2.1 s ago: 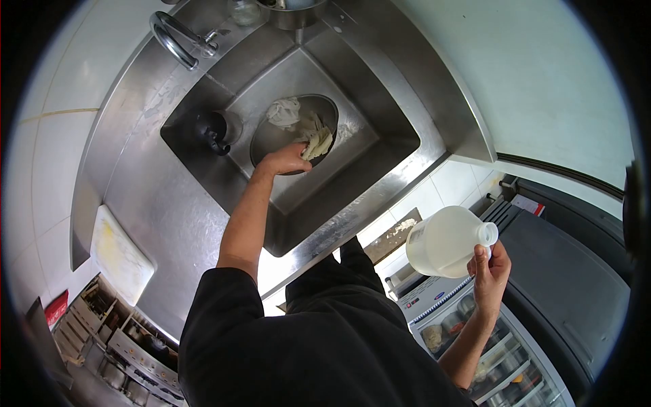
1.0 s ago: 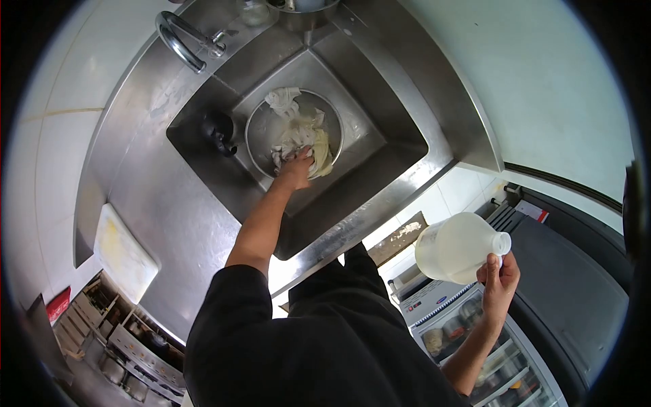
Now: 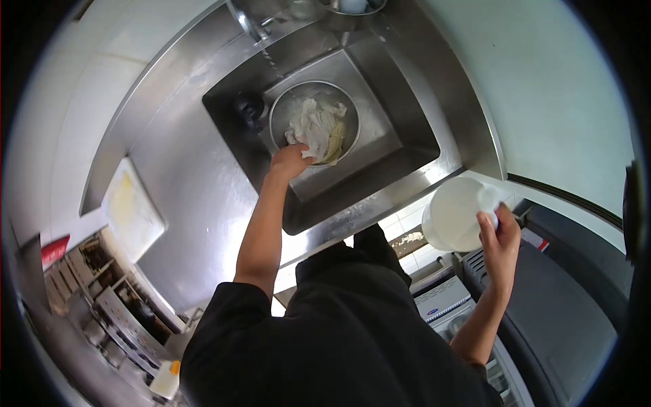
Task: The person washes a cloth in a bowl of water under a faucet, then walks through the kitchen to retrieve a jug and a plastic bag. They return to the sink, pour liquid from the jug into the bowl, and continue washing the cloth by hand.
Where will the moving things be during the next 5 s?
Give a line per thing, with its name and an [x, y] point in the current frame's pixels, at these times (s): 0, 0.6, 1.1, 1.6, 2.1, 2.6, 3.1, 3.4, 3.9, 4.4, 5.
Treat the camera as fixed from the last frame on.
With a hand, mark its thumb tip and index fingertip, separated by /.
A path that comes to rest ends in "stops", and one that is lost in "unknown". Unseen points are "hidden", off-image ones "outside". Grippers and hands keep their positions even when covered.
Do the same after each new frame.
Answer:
translucent plastic jug: [460, 214] [435, 198] [399, 192] [391, 183] [406, 187] [412, 179] [402, 182] [394, 191] [382, 192] [386, 191] [395, 174]
left hand: [309, 158]/[305, 146] [255, 288]/[244, 283] [311, 310]/[309, 308] [294, 307]/[294, 304] [285, 301]/[286, 298] [285, 302]/[286, 299] [287, 303]/[288, 300] [286, 300]/[287, 297] [288, 304]/[289, 301] [283, 308]/[284, 305] [340, 330]/[339, 326]
right hand: [481, 213]/[485, 219] [393, 181]/[408, 166] [351, 177]/[366, 159] [344, 165]/[360, 146] [360, 164]/[380, 149] [367, 157]/[382, 142] [356, 162]/[373, 147] [349, 176]/[365, 158] [334, 178]/[349, 159] [339, 171]/[355, 152] [352, 164]/[362, 145]

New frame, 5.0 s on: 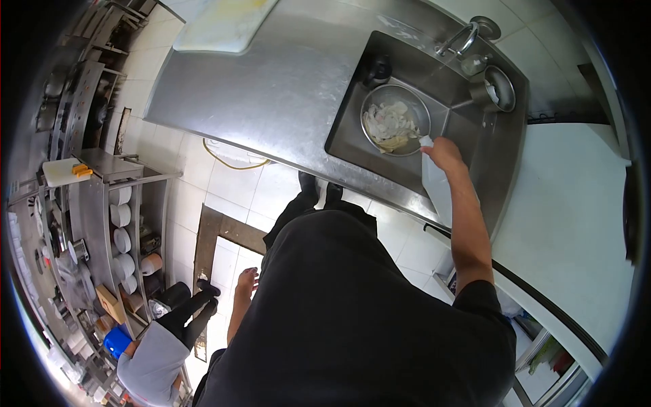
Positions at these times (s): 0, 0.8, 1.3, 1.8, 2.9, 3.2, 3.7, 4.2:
translucent plastic jug: [435, 182] [293, 128] [119, 155] [82, 114] [85, 43] [99, 28] outside hidden
left hand: [256, 269]/[256, 267] [233, 264]/[236, 265] [180, 255]/[184, 254] [124, 184]/[129, 184] [107, 113]/[110, 115] [105, 88]/[108, 90] [110, 76]/[111, 79] [122, 14]/[124, 14]
right hand: [422, 151]/[435, 149] [305, 81]/[323, 101] [105, 124]/[111, 129] [81, 102]/[83, 103] [86, 38]/[87, 38] [99, 25]/[102, 23] outside unknown

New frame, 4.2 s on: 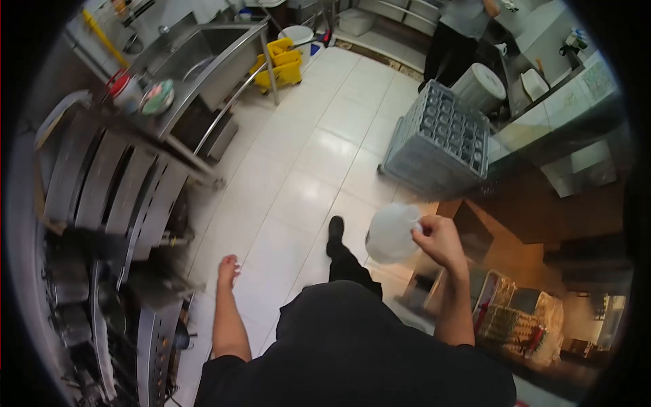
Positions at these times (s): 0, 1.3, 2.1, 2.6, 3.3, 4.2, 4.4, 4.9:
translucent plastic jug: [393, 232] [390, 35] [389, 10] [387, 14] [389, 18] [429, 29] [444, 35] [476, 65]
clear plastic bag: hidden hidden hidden hidden hidden [420, 22] [435, 28] [451, 43]
left hand: [234, 257]/[236, 257] [302, 43]/[300, 48] [333, 13]/[331, 15] [363, 12]/[361, 13] [358, 15]/[357, 15] [417, 20]/[416, 23] [431, 26]/[428, 29] [450, 41]/[449, 43]
right hand: [415, 232]/[418, 229] [394, 36]/[397, 39] [393, 10]/[396, 12] [389, 14]/[391, 15] [390, 16]/[391, 18] [428, 27]/[427, 29] [445, 35]/[444, 37] [481, 66]/[480, 69]

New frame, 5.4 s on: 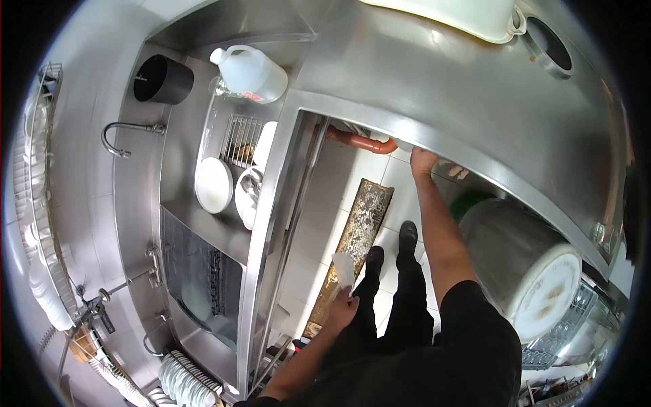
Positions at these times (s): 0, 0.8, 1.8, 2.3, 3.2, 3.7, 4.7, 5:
clear plastic bag: [344, 270] [401, 263] [436, 390] outside outside hidden hidden hidden
left hand: [357, 298]/[348, 287] [387, 303]/[391, 300] [447, 400]/[442, 396] outside outside unknown
right hand: [418, 136]/[421, 133] [425, 236]/[418, 242] [452, 384]/[460, 376] outside outside unknown

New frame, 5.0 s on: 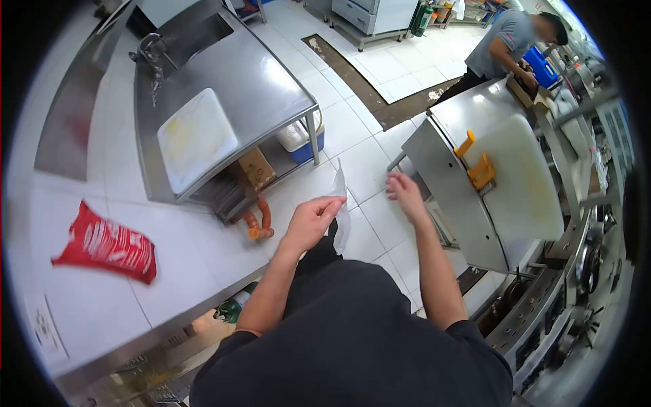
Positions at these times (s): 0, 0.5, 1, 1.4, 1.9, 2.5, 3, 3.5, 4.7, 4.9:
clear plastic bag: [340, 203] [379, 52] [370, 2] outside outside outside [182, 26] [181, 31] [167, 32] [151, 30]
left hand: [339, 204]/[344, 202] [373, 50]/[375, 55] outside/[367, 1] outside outside outside [189, 33]/[186, 32] [189, 37]/[185, 38] [169, 28]/[167, 29] [157, 29]/[154, 30]
right hand: [392, 176]/[388, 174] [428, 103]/[423, 104] [400, 20]/[397, 23] [357, 2]/[352, 10] outside outside/[204, 1] [180, 18]/[178, 19] [176, 25]/[174, 26] [168, 33]/[167, 35] [149, 28]/[149, 29]

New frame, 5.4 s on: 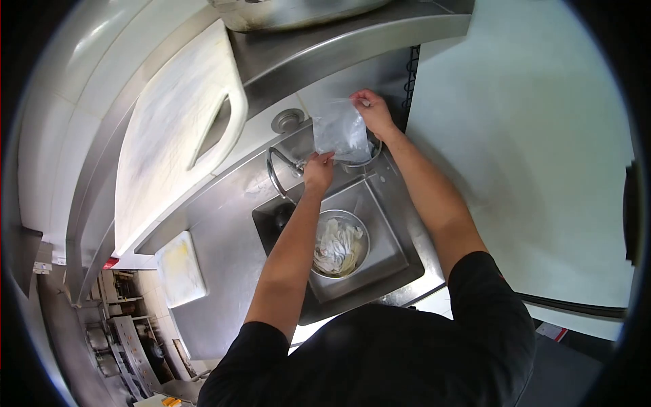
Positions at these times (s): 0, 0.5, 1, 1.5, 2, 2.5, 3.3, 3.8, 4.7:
clear plastic bag: [341, 130] [335, 127] [328, 130] [337, 125] [343, 115] [355, 125] [354, 127] [353, 129] [365, 132]
left hand: [330, 156]/[331, 152] [322, 151]/[323, 148] [318, 156]/[315, 150] [315, 137]/[318, 137] [317, 102]/[324, 104] [331, 116]/[336, 118] [333, 116]/[337, 118] [328, 115]/[331, 114] [331, 121]/[339, 124]
right hand: [353, 102]/[352, 99] [352, 109]/[350, 107] [344, 115]/[342, 113] [359, 115]/[358, 111] [366, 124]/[368, 120] [375, 130]/[377, 127] [375, 131]/[377, 130] [378, 132]/[380, 129] [375, 164]/[379, 152]

